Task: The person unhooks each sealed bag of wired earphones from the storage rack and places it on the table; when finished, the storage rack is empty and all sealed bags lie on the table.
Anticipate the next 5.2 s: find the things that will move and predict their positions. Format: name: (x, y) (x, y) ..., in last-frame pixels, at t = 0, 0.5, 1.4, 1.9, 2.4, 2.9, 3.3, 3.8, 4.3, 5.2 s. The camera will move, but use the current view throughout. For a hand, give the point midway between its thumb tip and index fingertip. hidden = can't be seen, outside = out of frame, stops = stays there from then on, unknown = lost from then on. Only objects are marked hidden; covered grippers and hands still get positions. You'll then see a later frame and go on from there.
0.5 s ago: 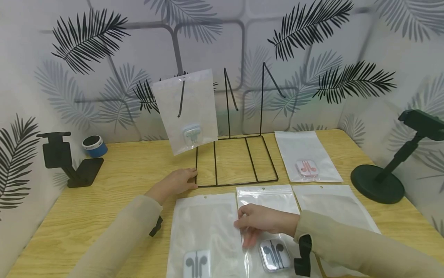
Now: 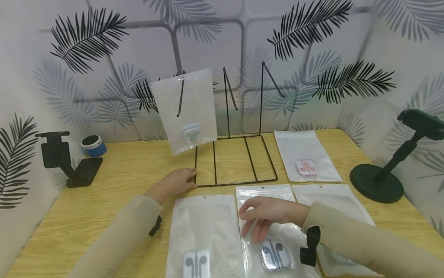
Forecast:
sealed bag with blue earphones: (186, 111) (186, 111) (186, 111) (186, 111) (186, 111) (186, 111) (189, 112) (187, 112) (184, 115) (186, 129)
right hand: (240, 209) (258, 165) (264, 175) stops

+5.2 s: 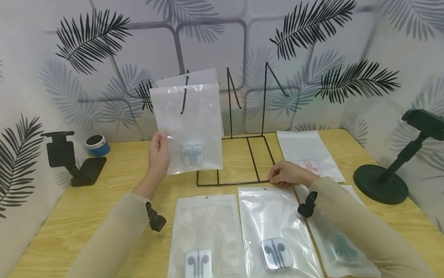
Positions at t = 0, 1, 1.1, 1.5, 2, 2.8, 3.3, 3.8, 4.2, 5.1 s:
sealed bag with blue earphones: (189, 129) (189, 144) (189, 146) (188, 152) (187, 158) (141, 157) (131, 159) (144, 165) (153, 165) (160, 168)
left hand: (172, 137) (170, 147) (170, 149) (169, 154) (167, 160) (129, 162) (120, 162) (128, 159) (138, 158) unknown

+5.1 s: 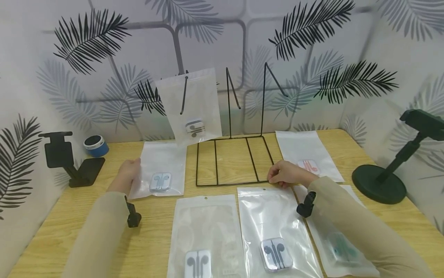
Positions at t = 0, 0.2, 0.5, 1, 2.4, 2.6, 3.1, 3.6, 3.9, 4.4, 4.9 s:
sealed bag with black earphones: (191, 107) (191, 107) (191, 107) (191, 107) (190, 107) (190, 110) (192, 115) (192, 119) (191, 122) (190, 128) (191, 132)

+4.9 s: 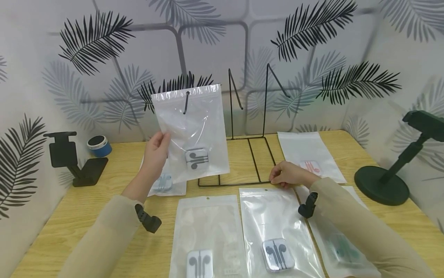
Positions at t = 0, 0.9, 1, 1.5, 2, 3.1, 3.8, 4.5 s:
sealed bag with black earphones: (193, 133) (191, 145) (191, 146) (190, 151) (189, 157) (179, 172) (135, 196) hidden
left hand: (176, 132) (174, 143) (174, 144) (173, 147) (171, 151) (161, 164) (122, 183) unknown

